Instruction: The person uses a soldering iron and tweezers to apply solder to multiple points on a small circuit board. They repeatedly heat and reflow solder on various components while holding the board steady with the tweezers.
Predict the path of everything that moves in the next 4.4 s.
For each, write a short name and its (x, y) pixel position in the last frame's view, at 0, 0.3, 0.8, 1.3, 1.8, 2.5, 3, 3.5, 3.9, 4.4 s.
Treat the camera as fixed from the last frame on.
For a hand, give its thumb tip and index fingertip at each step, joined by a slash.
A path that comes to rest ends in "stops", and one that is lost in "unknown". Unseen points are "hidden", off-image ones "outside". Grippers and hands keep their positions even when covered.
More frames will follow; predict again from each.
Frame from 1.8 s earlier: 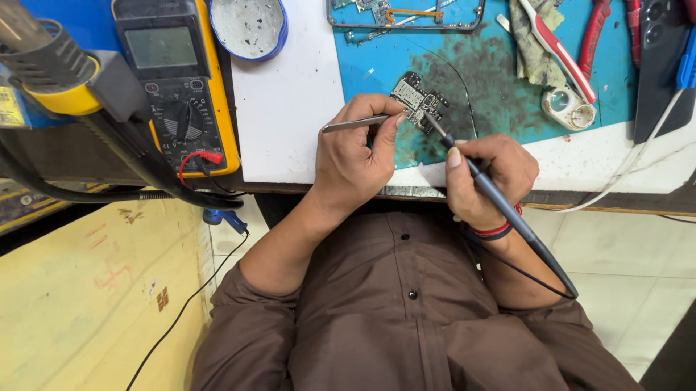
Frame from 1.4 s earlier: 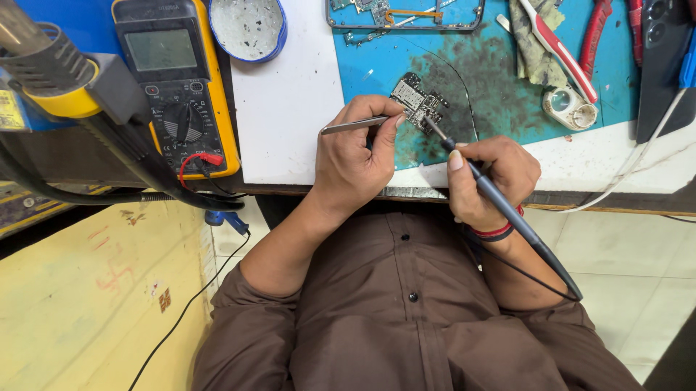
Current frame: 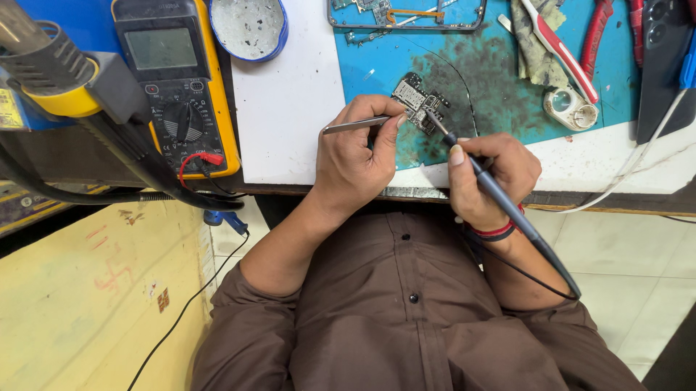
blue-grey soldering iron: (495, 190) (501, 184) (454, 152) (479, 175) (483, 202) (478, 200) (475, 201) (481, 199) stops
right hand: (456, 149)/(465, 149) (465, 142)/(483, 133) (429, 136)/(456, 99) (449, 146)/(473, 130) (443, 161)/(452, 156) (441, 158)/(448, 153) (441, 160)/(448, 156) (443, 156)/(452, 153) (443, 159)/(451, 155) (448, 158)/(457, 155)

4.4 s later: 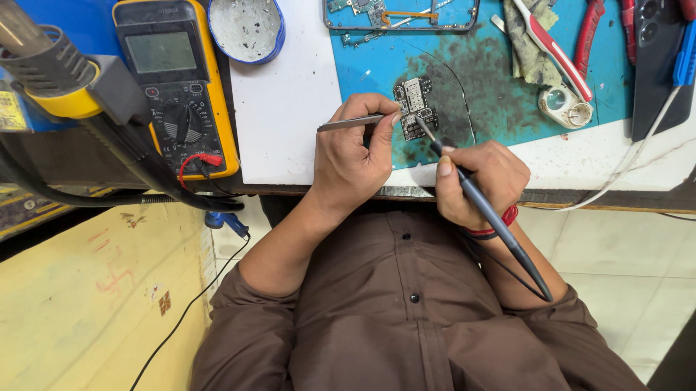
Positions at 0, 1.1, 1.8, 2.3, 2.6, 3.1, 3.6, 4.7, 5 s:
blue-grey soldering iron: (478, 199) (478, 203) (477, 205) (474, 204) (472, 202) (470, 206) (469, 205) (454, 156) (445, 140)
right hand: (444, 155)/(452, 153) (444, 158)/(453, 159) (444, 159)/(452, 162) (442, 160)/(448, 160) (441, 160)/(446, 159) (439, 160)/(444, 159) (437, 161)/(443, 158) (423, 134)/(445, 106) (426, 115)/(437, 85)

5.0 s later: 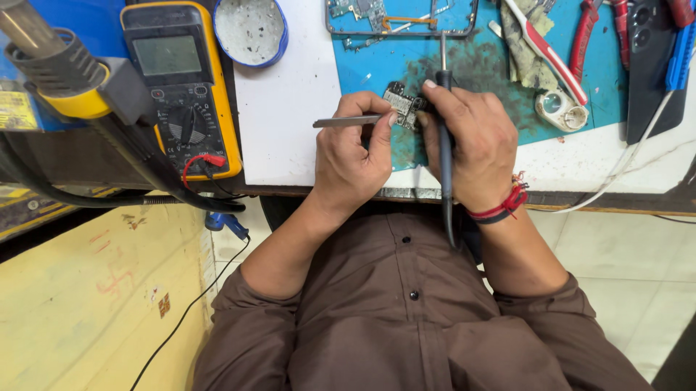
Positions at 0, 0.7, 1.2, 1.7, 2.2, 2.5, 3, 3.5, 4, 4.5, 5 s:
blue-grey soldering iron: (445, 141) (486, 190) (480, 190) (479, 187) (479, 188) (477, 185) (477, 186) (482, 186) (481, 188) (481, 191) (481, 196)
right hand: (427, 117)/(437, 88) (446, 153)/(454, 147) (441, 152)/(450, 149) (441, 150)/(450, 145) (442, 151)/(450, 145) (442, 150)/(450, 144) (442, 149)/(450, 143) (447, 150)/(454, 146) (447, 150)/(456, 149) (447, 152)/(455, 151) (444, 154)/(454, 156)

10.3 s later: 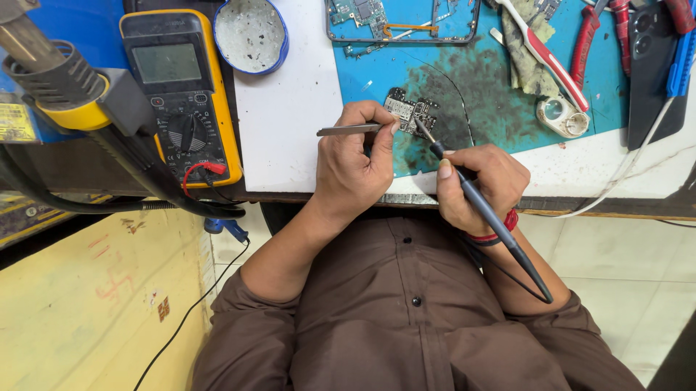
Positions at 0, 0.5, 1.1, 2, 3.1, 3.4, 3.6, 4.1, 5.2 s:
blue-grey soldering iron: (477, 200) (457, 166) (491, 193) (483, 199) (488, 203) (489, 204) (487, 202) (482, 204) (478, 203)
right hand: (445, 161)/(453, 156) (436, 141)/(454, 107) (456, 159)/(468, 147) (448, 162)/(454, 159) (450, 164)/(459, 165) (448, 165)/(457, 165) (446, 164)/(455, 163) stops

